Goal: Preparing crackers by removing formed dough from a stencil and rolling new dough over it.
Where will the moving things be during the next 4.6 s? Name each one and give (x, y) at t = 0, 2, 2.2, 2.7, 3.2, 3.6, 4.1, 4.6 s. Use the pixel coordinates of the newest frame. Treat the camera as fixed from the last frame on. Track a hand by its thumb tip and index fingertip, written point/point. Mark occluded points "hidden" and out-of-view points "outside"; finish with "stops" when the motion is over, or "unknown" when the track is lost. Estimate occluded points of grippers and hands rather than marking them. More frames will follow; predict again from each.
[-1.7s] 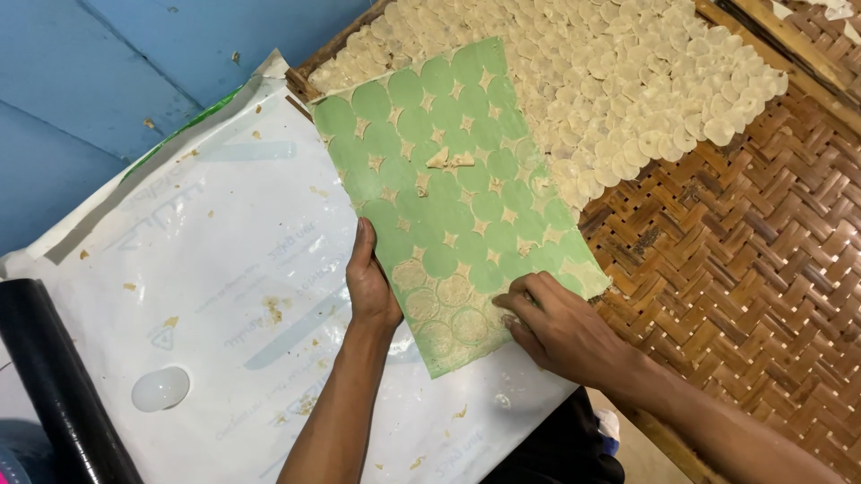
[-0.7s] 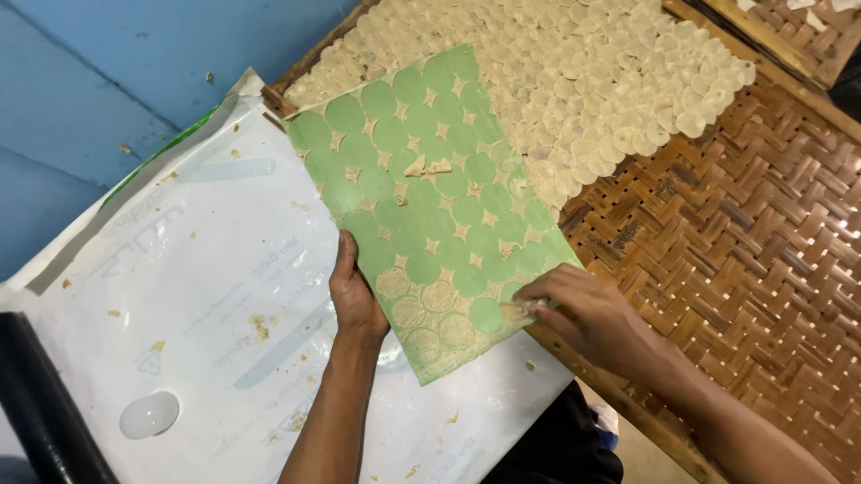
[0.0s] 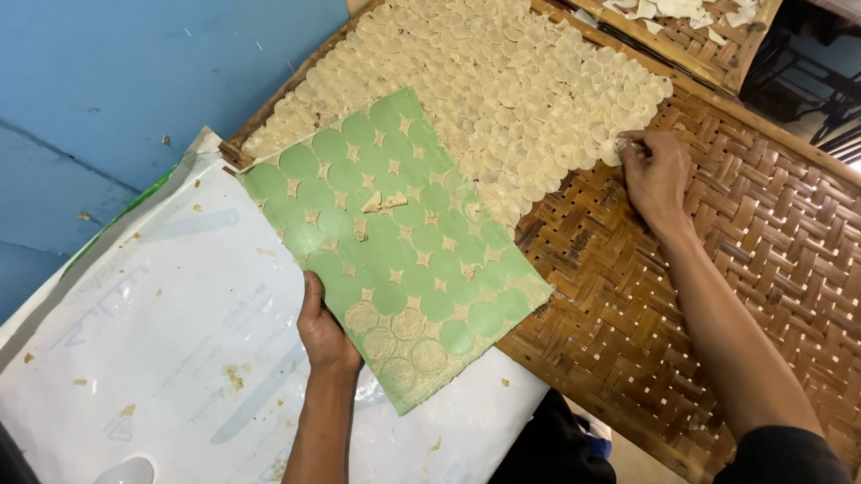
round dough disc: (428, 356) (421, 356) (420, 357) (417, 361) (411, 363) (407, 367) (411, 365) (419, 389)
round dough disc: (408, 324) (402, 326) (398, 327) stops
round dough disc: (379, 343) (372, 345) (370, 347) stops
round dough disc: (397, 375) (391, 376) (390, 380) (385, 382) (380, 384) (378, 385) (382, 385) (385, 386)
round dough disc: (362, 316) (354, 318) (349, 321) stops
left hand: (307, 279)/(324, 253) (299, 274)/(330, 249) (291, 283)/(327, 256) (271, 289)/(301, 256) (277, 285)/(313, 259) (279, 287)/(317, 261) stops
right hand: (622, 149)/(626, 137) outside outside (441, 371)/(426, 349) (433, 372)/(432, 351) (420, 375)/(425, 358) (419, 379)/(419, 362) (421, 398)/(412, 385)

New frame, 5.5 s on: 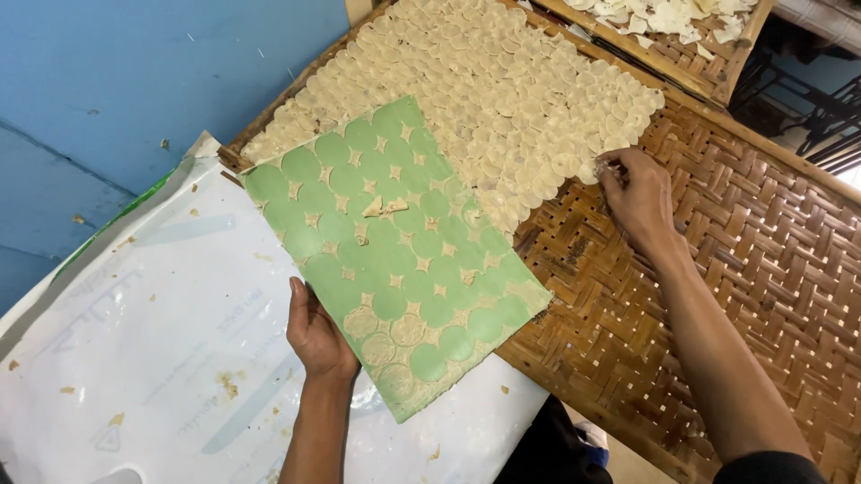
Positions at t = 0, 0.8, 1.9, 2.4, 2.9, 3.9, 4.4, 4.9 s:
round dough disc: (406, 329) (407, 330) (392, 342) (396, 337) (446, 299) (580, 182) hidden hidden
right hand: (601, 175)/(602, 161) (605, 176)/(604, 153) (401, 340)/(400, 330) (396, 333)/(404, 331) (467, 296)/(459, 290) (589, 178)/(590, 172) (512, 238)/(512, 218) (380, 354)/(362, 338)

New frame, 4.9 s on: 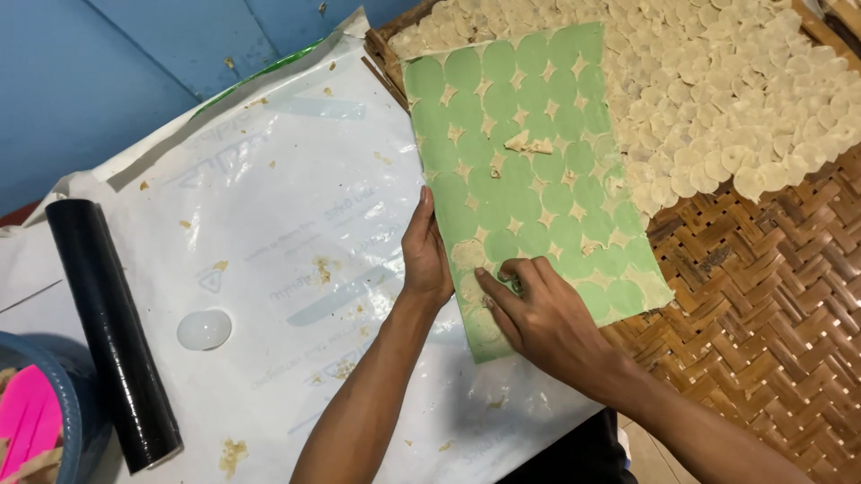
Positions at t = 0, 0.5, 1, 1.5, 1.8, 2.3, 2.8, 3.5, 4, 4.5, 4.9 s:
round dough disc: (475, 288) (478, 290) (485, 305) (670, 257) (724, 208) (748, 187) (754, 185) hidden hidden hidden hidden
round dough disc: (483, 324) (486, 326) (488, 328) (493, 323) (495, 324) (499, 324) (498, 324) (486, 323) (488, 325) (491, 331) (571, 295)
right hand: (491, 293)/(476, 272) (485, 285)/(479, 280) (497, 309)/(492, 301) (688, 265)/(691, 247) (747, 212)/(750, 198) (757, 188)/(767, 179) (785, 186)/(782, 163) (498, 337)/(486, 307) (494, 329)/(490, 311) (494, 335)/(489, 323) (501, 350)/(488, 335)

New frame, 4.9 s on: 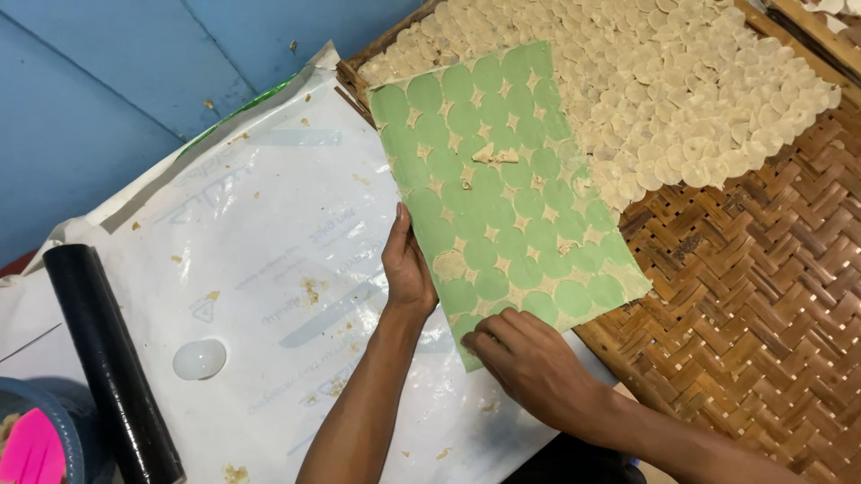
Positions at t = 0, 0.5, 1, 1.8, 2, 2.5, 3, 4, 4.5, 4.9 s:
round dough disc: (542, 296) (625, 250) (689, 185) (694, 179) (679, 190) (679, 190) (679, 190) hidden hidden hidden
round dough disc: (449, 265) (451, 262) (454, 262) (454, 262) (448, 263) (442, 264) (446, 271) (674, 188) (675, 190) hidden
right hand: (482, 356)/(468, 342) (646, 257)/(638, 238) (700, 186)/(703, 174) (708, 191)/(716, 156) (573, 247)/(562, 225) (458, 271)/(445, 254) (455, 271)/(458, 275) (691, 191)/(694, 182) (697, 197)/(696, 166) (660, 206)/(659, 177)

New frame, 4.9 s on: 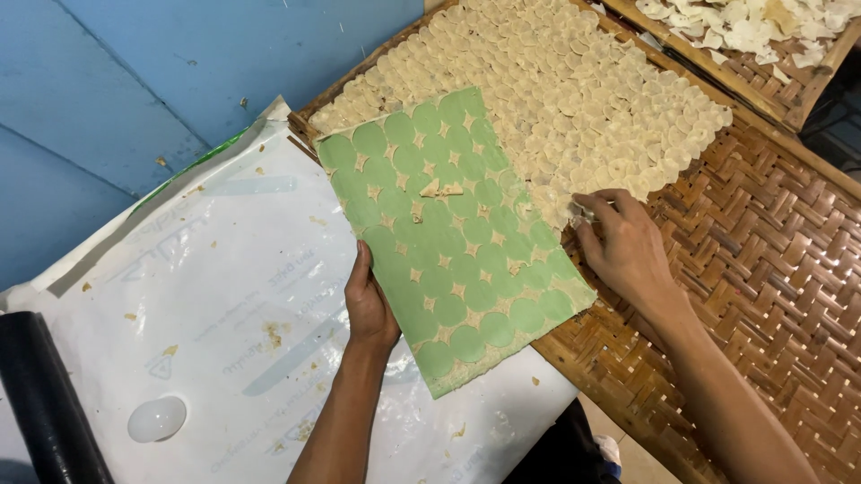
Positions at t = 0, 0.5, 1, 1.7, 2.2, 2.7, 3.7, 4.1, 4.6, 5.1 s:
green stencil sheet: (445, 238) (446, 238) (444, 240) (445, 241) (447, 243) (448, 242) (289, 465) (257, 469) (298, 389) (212, 369)
small white round cutter: (157, 418) (157, 418) (157, 418) (157, 418) (157, 418) (157, 418) (157, 418) (157, 418) (247, 361) (351, 294)
left hand: (358, 245)/(384, 224) (359, 245)/(385, 225) (359, 243)/(384, 221) (361, 244)/(386, 222) (361, 244)/(384, 222) (362, 246)/(386, 224) outside/(194, 473) outside (210, 460)/(200, 429) (148, 458)/(107, 446)
right hand: (583, 226)/(579, 200) (529, 199)/(530, 187) (524, 187)/(522, 173) (523, 185)/(522, 182) (526, 180)/(528, 172) (519, 187)/(520, 180) (287, 400)/(272, 392) outside/(141, 467) (108, 479)/(94, 464) (290, 358)/(291, 297)

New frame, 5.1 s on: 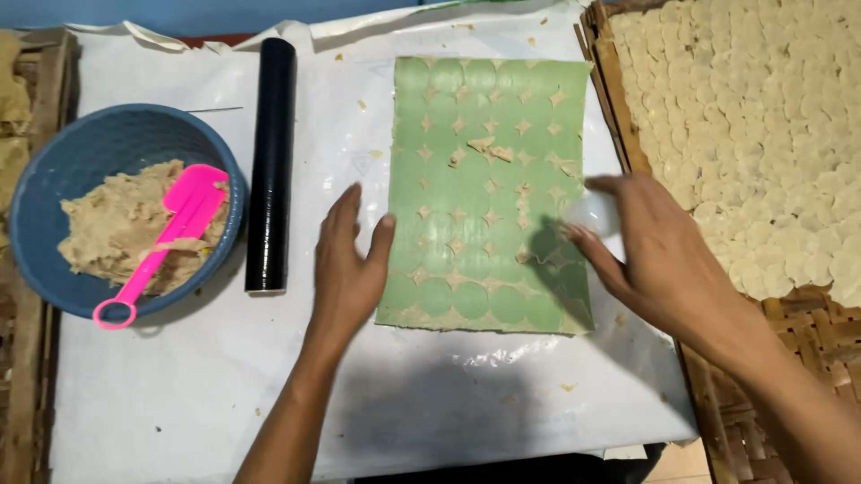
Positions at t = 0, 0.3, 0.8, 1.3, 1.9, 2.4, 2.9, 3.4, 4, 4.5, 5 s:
green stencil sheet: (487, 192) (472, 190) (467, 193) (470, 189) (461, 190) (471, 190) (468, 197) (463, 196) (459, 206) (457, 199) (468, 201)
small white round cutter: (591, 215) (597, 309) (529, 307) (535, 335) (557, 276) (556, 315) (530, 247) (549, 271) (426, 315) (527, 275) (576, 281)
clump of dough scraps: hidden hidden hidden hidden (518, 276) (532, 303) (496, 247) (516, 243) (526, 266) stops
left hand: (389, 223)/(357, 190) (372, 342)/(351, 311) (386, 350)/(368, 317) (388, 349)/(373, 318) (367, 344)/(369, 320) (374, 343)/(375, 318) (373, 345)/(378, 323) (373, 347)/(373, 324) (368, 343)/(384, 341) (383, 332)/(376, 330) (457, 297)/(465, 270)
right hand: (570, 232)/(598, 181) (591, 329)/(597, 273) (528, 328)/(523, 278) (528, 355)/(524, 298) (538, 294)/(537, 251) (543, 331)/(542, 280) (509, 259)/(517, 227) (529, 286)/(534, 243) (407, 337)/(399, 295) (506, 291)/(517, 250) (563, 296)/(576, 254)

